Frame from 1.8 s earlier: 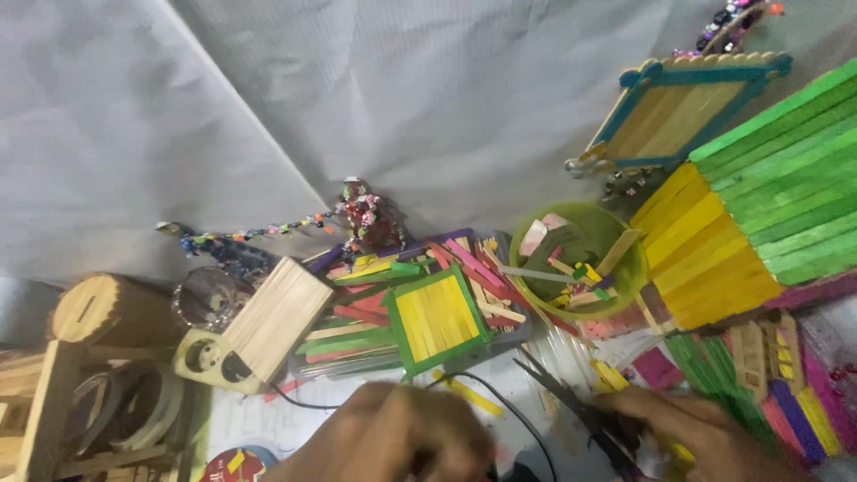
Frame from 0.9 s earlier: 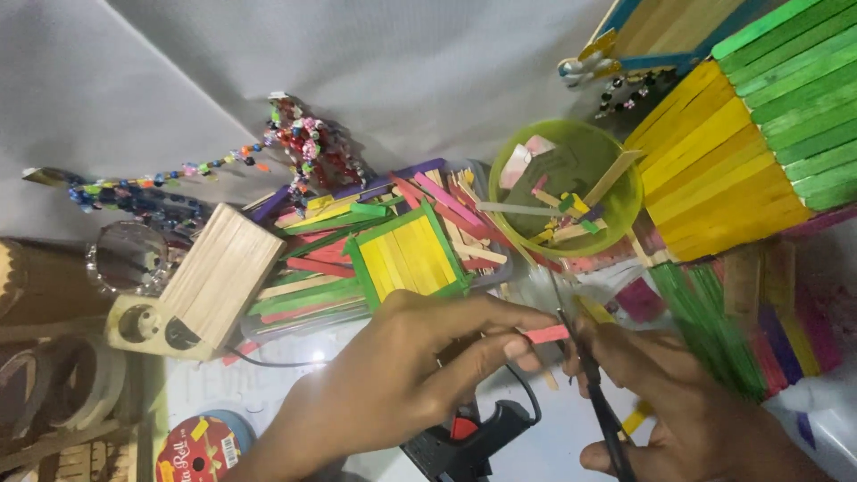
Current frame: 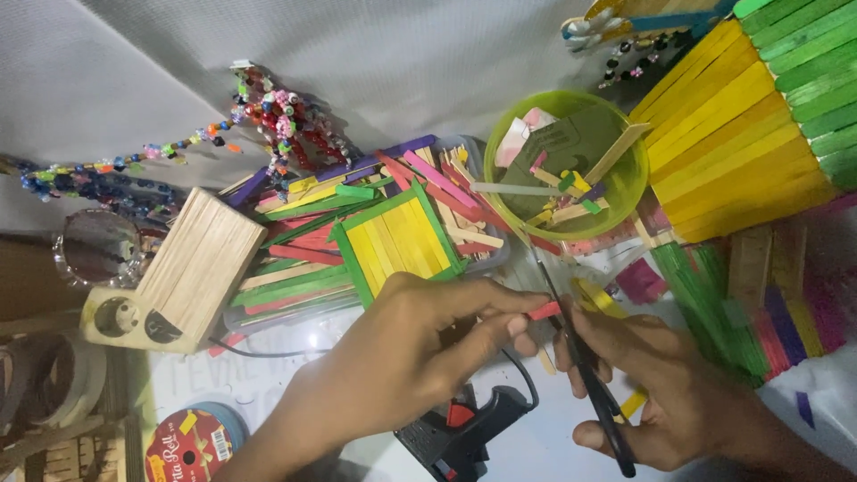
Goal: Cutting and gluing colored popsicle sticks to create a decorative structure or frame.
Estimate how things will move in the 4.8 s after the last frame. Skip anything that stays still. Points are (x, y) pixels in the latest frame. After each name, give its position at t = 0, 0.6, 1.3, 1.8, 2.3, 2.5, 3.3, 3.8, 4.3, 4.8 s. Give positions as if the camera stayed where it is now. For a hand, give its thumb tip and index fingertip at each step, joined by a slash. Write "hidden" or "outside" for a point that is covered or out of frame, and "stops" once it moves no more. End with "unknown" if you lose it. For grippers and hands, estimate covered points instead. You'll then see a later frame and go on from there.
black-handled scissors: (580, 355) (582, 353) (632, 265) (591, 359) (578, 362) (578, 358) (577, 351) (597, 314) (570, 334) (560, 326)
red popsicle stick: (538, 312) (541, 314) (507, 303) (530, 319) (534, 319) (534, 317) (537, 310) (515, 289) (442, 316) (474, 315)
left hand: (518, 325)/(552, 307) (525, 325)/(557, 308) (508, 313)/(538, 293) (517, 328)/(547, 312) (518, 331)/(550, 316) (520, 324)/(547, 319) (519, 321)/(547, 311) (500, 306)/(538, 271) (452, 289)/(444, 271) (463, 289)/(459, 275)
right hand: (575, 437)/(573, 308) (565, 413)/(577, 304) (599, 325)/(606, 306) (588, 448)/(552, 339) (579, 434)/(541, 347) (579, 436)/(549, 352) (574, 428)/(554, 359) (577, 378)/(574, 300) (617, 366)/(618, 377) (574, 360)/(562, 309)

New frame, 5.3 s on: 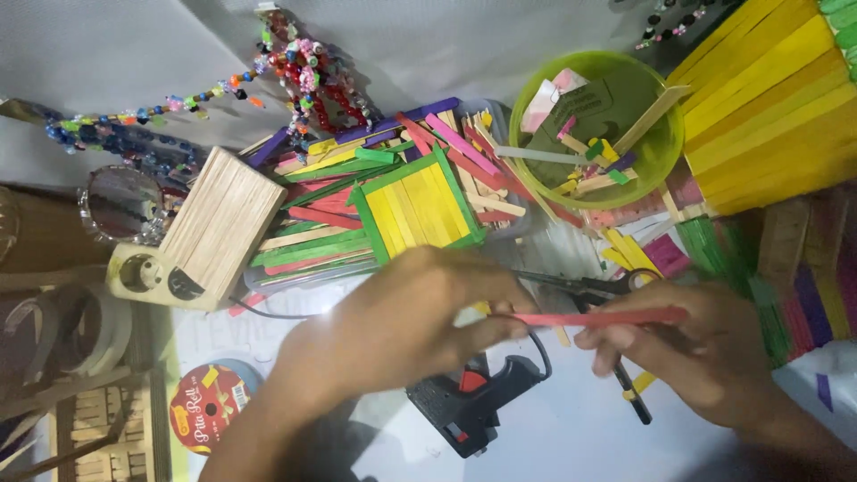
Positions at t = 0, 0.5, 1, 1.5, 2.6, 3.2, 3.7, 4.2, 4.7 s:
red popsicle stick: (600, 319) (639, 286) (615, 299) (610, 300) (656, 298) (665, 293) (684, 297) (696, 312) (655, 293)
yellow stick panel with green border: (416, 210) (416, 210) (420, 218) (443, 224) (565, 227) (571, 238) (566, 209) (593, 291) (618, 290)
left hand: (524, 335)/(534, 322) (441, 222)/(435, 218) (379, 207)/(358, 184) (384, 226)/(366, 216) (474, 279)/(473, 226) (527, 316)/(542, 209) (508, 281)/(520, 221) (531, 269)/(488, 290) (566, 301)/(574, 271)
right hand: (606, 319)/(578, 334) (624, 285)/(606, 296) (609, 309)/(592, 296) (606, 309)/(598, 293) (632, 296)/(619, 343) (642, 310)/(651, 303) (674, 303)/(656, 295) (711, 315)/(692, 326) (669, 276)/(751, 261)

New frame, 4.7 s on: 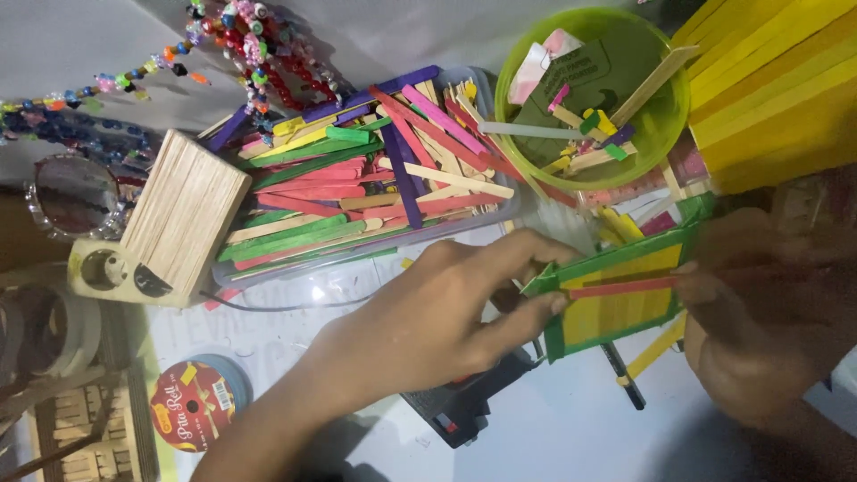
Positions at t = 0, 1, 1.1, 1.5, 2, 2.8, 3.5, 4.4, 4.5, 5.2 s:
red popsicle stick: (656, 283) (646, 272) (645, 270) (646, 261) (639, 269) (622, 250) (616, 256) (617, 259) (618, 260) (583, 302)
yellow stick panel with green border: (616, 295) (610, 301) (609, 301) (610, 299) (608, 304) (588, 306) (580, 308) (581, 312) (581, 312) (549, 353)
left hand: (558, 303)/(567, 265) (562, 306)/(566, 276) (561, 305)/(571, 274) (567, 305)/(572, 275) (569, 301)/(573, 284) (530, 267)/(527, 284) (520, 273)/(522, 282) (526, 282)/(527, 290) (527, 285)/(528, 292) (553, 310)/(554, 314)
right hand: (672, 264)/(765, 249) (671, 258)/(753, 248) (669, 255)/(747, 248) (664, 246)/(741, 243) (663, 253)/(738, 249) (688, 254)/(721, 234) (677, 250)/(711, 242) (665, 261)/(711, 242) (656, 261)/(705, 238) (600, 309)/(621, 291)

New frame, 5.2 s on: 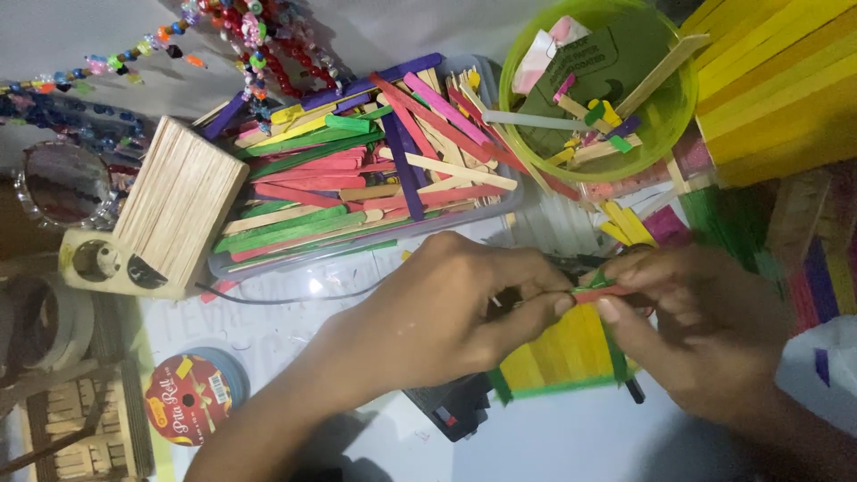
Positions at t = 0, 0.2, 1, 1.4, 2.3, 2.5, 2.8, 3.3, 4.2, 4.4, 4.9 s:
black-handled scissors: (589, 262) (589, 262) (589, 262) (589, 262) (589, 262) (589, 262) (589, 262) (589, 262) (596, 287) (609, 294) (672, 329)
red popsicle stick: (589, 295) (589, 291) (576, 306) (574, 311) (584, 313) (583, 305) (582, 304) (564, 281) (528, 232) (522, 229) (516, 236)
yellow stick panel with green border: (556, 345) (554, 348) (543, 351) (538, 354) (534, 363) (528, 356) (521, 344) (478, 287) (444, 291) stops
left hand: (561, 302)/(561, 306) (564, 306)/(541, 320) (551, 311)/(545, 321) (549, 314)/(544, 323) (552, 316)/(555, 322) (551, 310)/(556, 313) (542, 307)/(555, 299) (540, 298)/(538, 260) (484, 265)/(497, 245) (473, 263)/(481, 245) (465, 275)/(479, 258)
right hand: (604, 303)/(626, 285) (604, 295)/(617, 279) (585, 307)/(603, 304) (584, 310)/(601, 307) (604, 305)/(605, 300) (614, 305)/(600, 300) (609, 314)/(615, 295) (612, 300)/(620, 279) (649, 315)/(636, 272) (668, 291)/(635, 289) (714, 359)/(673, 293)

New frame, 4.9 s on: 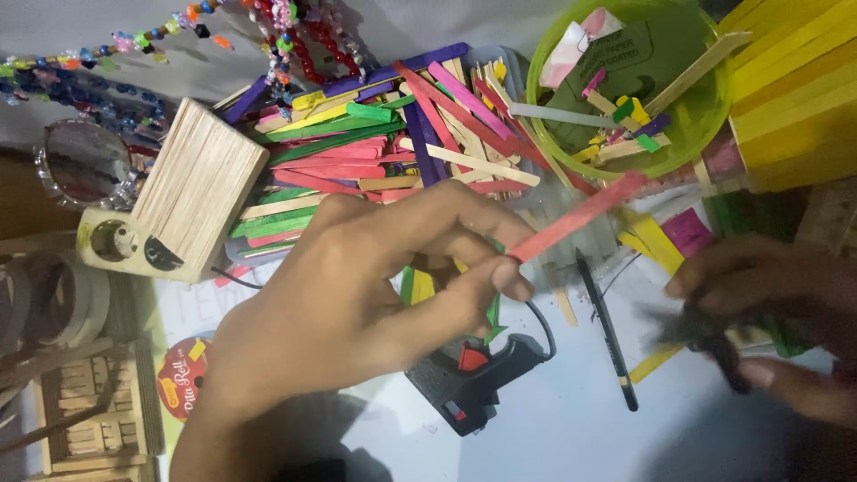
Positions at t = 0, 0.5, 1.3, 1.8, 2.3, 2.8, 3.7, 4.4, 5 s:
black-handled scissors: (703, 335) (606, 310) (590, 311) (589, 307) (591, 306) (589, 305) (585, 306) (582, 303) (594, 304)
red popsicle stick: (556, 233) (542, 220) (582, 251) (581, 244) (582, 244) (580, 243) (578, 246) (575, 244) (579, 254)
left hand: (500, 271)/(515, 254) (491, 258)/(500, 241) (525, 274)/(556, 255) (533, 272)/(552, 259) (531, 265)/(555, 256) (534, 268)/(560, 249) (532, 268)/(552, 258) (532, 267)/(547, 264) (538, 274)/(550, 274)
right hand: (739, 367)/(700, 298) (600, 378)/(588, 273) (576, 384)/(561, 311) (577, 387)/(559, 317) (581, 386)/(561, 312) (576, 382)/(560, 321) (569, 384)/(557, 327) (563, 381)/(558, 322) (569, 377)/(555, 299)

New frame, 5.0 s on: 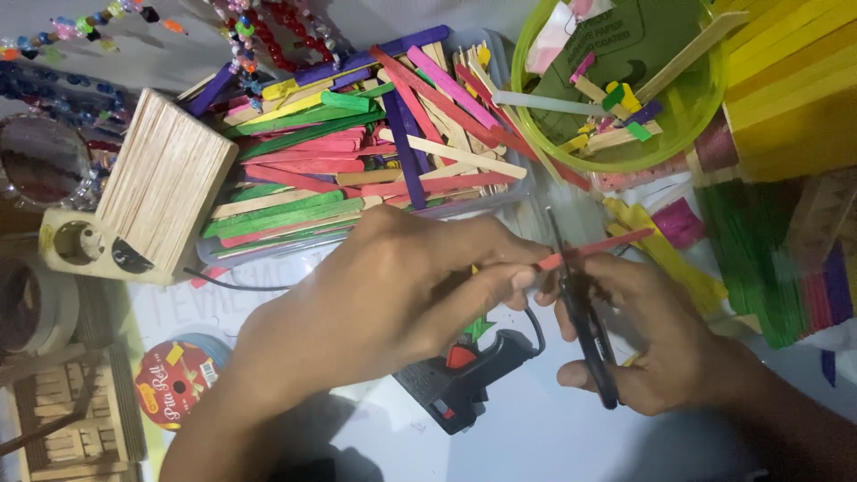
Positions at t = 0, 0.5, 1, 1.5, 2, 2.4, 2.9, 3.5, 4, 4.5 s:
black-handled scissors: (580, 308) (579, 307) (609, 293) (654, 295) (598, 262) (618, 262) stops
red popsicle stick: (562, 258) (559, 260) (545, 261) (479, 233) (558, 281) (597, 306) (602, 289) (610, 291) (585, 326) (548, 281)
left hand: (519, 281)/(532, 279) (527, 283)/(542, 274) (519, 274)/(553, 246) (473, 245)/(500, 224) (505, 262)/(511, 264) (546, 286)/(540, 284) (478, 217)/(461, 246) (520, 281)/(498, 283) (526, 312)/(519, 319) (461, 284)/(472, 232)
right hand: (556, 377)/(542, 296) (550, 372)/(553, 305) (575, 347)/(583, 285) (681, 329)/(680, 312) (633, 304)/(617, 244) (587, 307)/(591, 323) (624, 303)/(617, 330) (618, 291)/(615, 298) (563, 326)/(572, 318) (594, 316)/(562, 299)

